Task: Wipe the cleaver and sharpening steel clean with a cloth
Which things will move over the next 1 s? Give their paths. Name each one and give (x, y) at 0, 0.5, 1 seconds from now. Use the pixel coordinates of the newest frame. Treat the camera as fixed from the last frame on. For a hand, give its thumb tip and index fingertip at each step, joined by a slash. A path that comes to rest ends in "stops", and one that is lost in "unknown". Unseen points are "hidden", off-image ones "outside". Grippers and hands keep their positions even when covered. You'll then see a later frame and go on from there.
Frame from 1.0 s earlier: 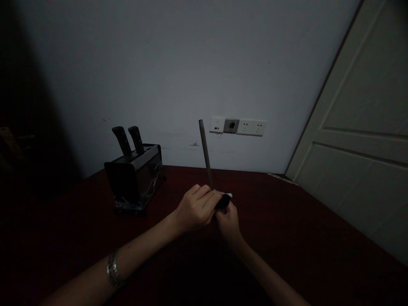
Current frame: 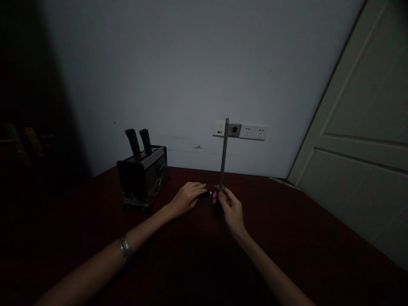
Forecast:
sharpening steel with black handle: (222, 167) (222, 170) (208, 162)
black and white cloth: (205, 195) (197, 227) (194, 242)
left hand: (197, 196)/(208, 192) (200, 248)/(213, 222) (192, 224)/(206, 220)
right hand: (219, 192)/(216, 190) (217, 192)/(214, 189) (203, 188)/(198, 188)

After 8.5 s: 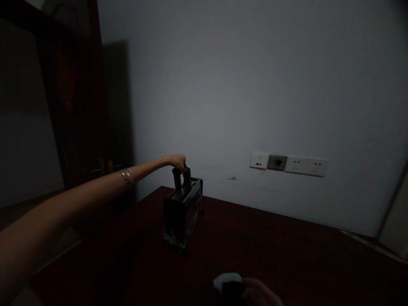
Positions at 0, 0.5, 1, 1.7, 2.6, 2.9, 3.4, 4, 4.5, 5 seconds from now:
black and white cloth: (230, 287) (230, 287) (230, 287) (230, 287) (240, 300) (241, 300) (247, 276) (234, 260) (242, 260) (261, 267)
left hand: (183, 174)/(181, 173) (184, 176)/(184, 174) (187, 149)/(186, 139) (256, 291)/(246, 277) outside/(239, 292) outside/(244, 288) (251, 277)/(255, 261) (229, 241)/(233, 230) (224, 238)/(227, 230) (238, 253)/(237, 242)

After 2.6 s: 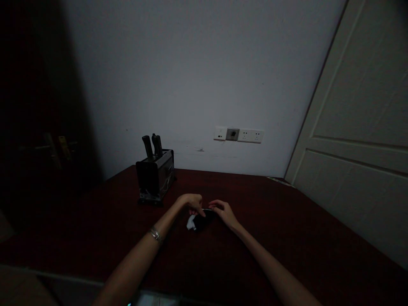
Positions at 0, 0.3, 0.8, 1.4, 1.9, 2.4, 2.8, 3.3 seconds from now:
black and white cloth: (200, 221) (201, 221) (204, 205) (196, 199) (203, 199) (215, 201) (269, 218) (329, 249)
left hand: (207, 220)/(198, 214) (205, 221)/(203, 212) (204, 198)/(209, 192) (191, 184)/(195, 179) (189, 186)/(192, 182) (199, 194)/(199, 189) (248, 213)/(248, 207) (306, 247)/(295, 225)
right hand: (212, 208)/(209, 205) (212, 209)/(210, 205) (219, 196)/(212, 193) (208, 209)/(208, 205) (215, 199)/(216, 198) (227, 197)/(229, 193) (276, 206)/(274, 202) (335, 231)/(326, 224)

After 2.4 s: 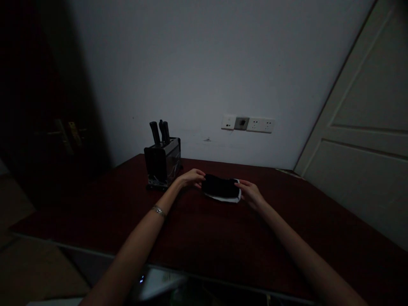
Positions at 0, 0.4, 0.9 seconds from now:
black and white cloth: (222, 189) (279, 206) (341, 235)
left hand: (206, 181)/(207, 176) (257, 201)/(256, 195) (316, 235)/(306, 215)
right hand: (235, 185)/(237, 181) (287, 195)/(284, 192) (349, 222)/(339, 215)

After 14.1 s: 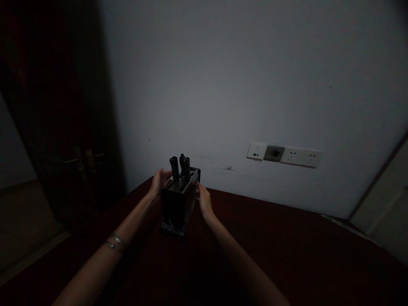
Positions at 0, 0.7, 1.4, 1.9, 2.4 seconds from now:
black and white cloth: outside outside outside outside (306, 292)
left hand: (164, 170)/(171, 171) (300, 249)/(313, 255) outside outside (268, 286)/(274, 288)
right hand: (203, 185)/(196, 183) (353, 266)/(340, 259) outside outside (314, 277)/(303, 268)

